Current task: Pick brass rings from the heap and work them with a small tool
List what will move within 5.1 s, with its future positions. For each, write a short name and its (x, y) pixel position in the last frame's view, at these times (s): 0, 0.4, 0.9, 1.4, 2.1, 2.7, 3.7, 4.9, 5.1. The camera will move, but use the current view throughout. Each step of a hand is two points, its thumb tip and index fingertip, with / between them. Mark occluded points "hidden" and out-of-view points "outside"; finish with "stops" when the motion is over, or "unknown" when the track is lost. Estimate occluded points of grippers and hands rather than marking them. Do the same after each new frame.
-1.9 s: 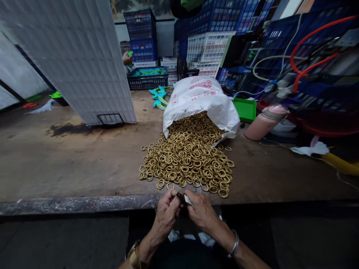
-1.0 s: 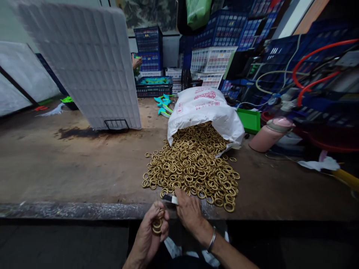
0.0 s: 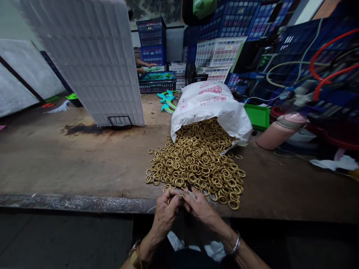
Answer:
small knife with white-wrapped handle: (191, 193) (193, 192) (193, 194) (184, 202) (187, 198) (184, 205) (165, 194) (187, 188) (187, 187)
handful of brass rings: (177, 199) (182, 200) (181, 202) (176, 202) (178, 205) (173, 207) (153, 228) (177, 189) (174, 184)
left hand: (182, 194)/(180, 198) (184, 197)/(182, 205) (180, 199)/(181, 206) (181, 199)/(179, 204) (180, 204)/(178, 210) (179, 206)/(178, 209) (157, 208)/(160, 213) (178, 183)/(177, 190) unknown
right hand: (182, 192)/(185, 200) (185, 191)/(186, 197) (188, 193)/(186, 198) (192, 209)/(183, 202) (195, 205)/(187, 200) (192, 213)/(184, 207) (175, 199)/(167, 189) (182, 186)/(180, 188) (184, 185)/(182, 188)

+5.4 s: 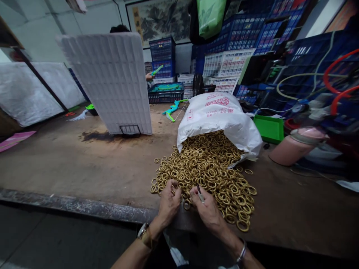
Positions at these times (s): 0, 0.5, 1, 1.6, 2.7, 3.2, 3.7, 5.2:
small knife with white-wrapped handle: (200, 195) (200, 194) (198, 197) (200, 202) (203, 211) (187, 209) (187, 209) (191, 222)
handful of brass rings: (174, 188) (183, 201) (182, 206) (185, 215) (194, 236) hidden hidden hidden
left hand: (180, 189)/(181, 187) (187, 201)/(191, 199) (186, 202)/(186, 207) (189, 210)/(189, 217) (200, 234)/(199, 245) (209, 240)/(212, 243) (212, 264)/outside (189, 220)/(185, 224)
right hand: (191, 192)/(191, 197) (188, 195)/(192, 202) (188, 198)/(191, 207) (190, 202)/(192, 214) (208, 218)/(202, 215) (192, 214)/(188, 209) (197, 215)/(190, 210) (198, 231)/(190, 227)

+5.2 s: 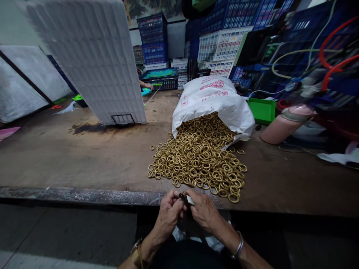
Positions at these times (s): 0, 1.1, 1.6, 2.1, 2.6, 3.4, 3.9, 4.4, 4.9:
small knife with white-wrapped handle: (187, 199) (176, 183) (192, 185) (194, 186) (185, 194) (171, 184) (196, 177) (198, 179) (191, 183)
handful of brass rings: (181, 197) (161, 203) (181, 191) (182, 194) (177, 194) (156, 203) (172, 188) (183, 183) (181, 183)
left hand: (185, 197)/(182, 201) (161, 191)/(163, 197) (182, 190)/(180, 199) (181, 194)/(182, 202) (179, 192)/(177, 198) (156, 189)/(160, 188) (176, 184)/(175, 185) (185, 182)/(183, 184) (182, 184)/(183, 189)
right hand: (194, 206)/(186, 203) (184, 189)/(179, 181) (183, 187)/(185, 191) (187, 187)/(187, 192) (192, 201)/(184, 198) (180, 189)/(175, 183) (187, 177)/(191, 183) (186, 180)/(190, 185) (185, 180)/(185, 186)

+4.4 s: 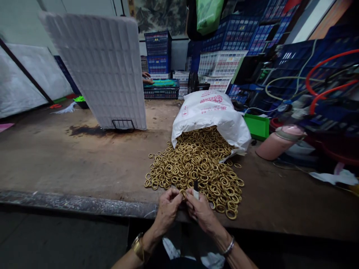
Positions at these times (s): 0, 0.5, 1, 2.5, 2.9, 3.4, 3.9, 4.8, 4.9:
small knife with white-wrapped handle: (196, 191) (189, 196) (194, 191) (184, 200) (184, 194) (185, 197) stops
handful of brass rings: (181, 195) (179, 195) (181, 196) (178, 198) (175, 202) (174, 200) (176, 202) (172, 211) (172, 211)
left hand: (183, 194)/(181, 197) (180, 196)/(180, 201) (183, 196)/(181, 200) (181, 197)/(180, 201) (178, 204)/(176, 212) (173, 196)/(175, 203) (175, 199)/(174, 201) (178, 201)/(178, 201) (178, 202)/(178, 203)
right hand: (185, 192)/(188, 198) (183, 192)/(182, 199) (185, 190)/(185, 197) (191, 206)/(184, 202) (187, 201)/(182, 199) (177, 195)/(177, 207) (180, 195)/(179, 199) stops

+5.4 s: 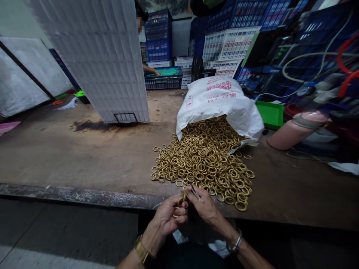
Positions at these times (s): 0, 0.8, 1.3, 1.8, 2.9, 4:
small knife with white-wrapped handle: (195, 193) (197, 194) (193, 198) (190, 202) (188, 191) (200, 191)
handful of brass rings: (179, 203) (181, 207) (179, 208) (179, 208) (173, 220) (189, 203)
left hand: (185, 198)/(185, 198) (186, 201)/(186, 200) (185, 202)/(184, 201) (185, 199)/(182, 203) (179, 211)/(181, 211) (190, 205)/(196, 200)
right hand: (186, 191)/(183, 194) (188, 192)/(189, 200) (185, 199)/(184, 201) (195, 206)/(186, 204) (191, 195)/(188, 190) (194, 203)/(196, 202)

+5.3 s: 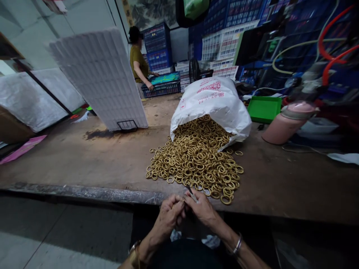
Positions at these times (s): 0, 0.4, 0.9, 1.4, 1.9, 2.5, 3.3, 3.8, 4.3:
small knife with white-wrapped handle: (192, 195) (193, 198) (180, 206) (183, 197) (185, 186) (190, 181) (190, 183) (188, 187) (188, 186)
handful of brass rings: (181, 203) (182, 201) (169, 207) (165, 217) (160, 215) (166, 200) (175, 187) (175, 189) (176, 192)
left hand: (184, 200)/(185, 209) (181, 198)/(181, 204) (171, 202)/(171, 209) (169, 213)/(169, 222) (164, 198)/(169, 201) (171, 188)/(172, 188) (177, 189)/(180, 185) (176, 189)/(180, 191) (177, 190)/(178, 195)
right hand: (184, 196)/(187, 202) (189, 197)/(186, 202) (187, 213)/(178, 208) (190, 204)/(184, 200) (193, 189)/(189, 186) (192, 183)/(189, 182) (181, 185)/(184, 188) (178, 185)/(182, 190) (181, 185)/(183, 191)

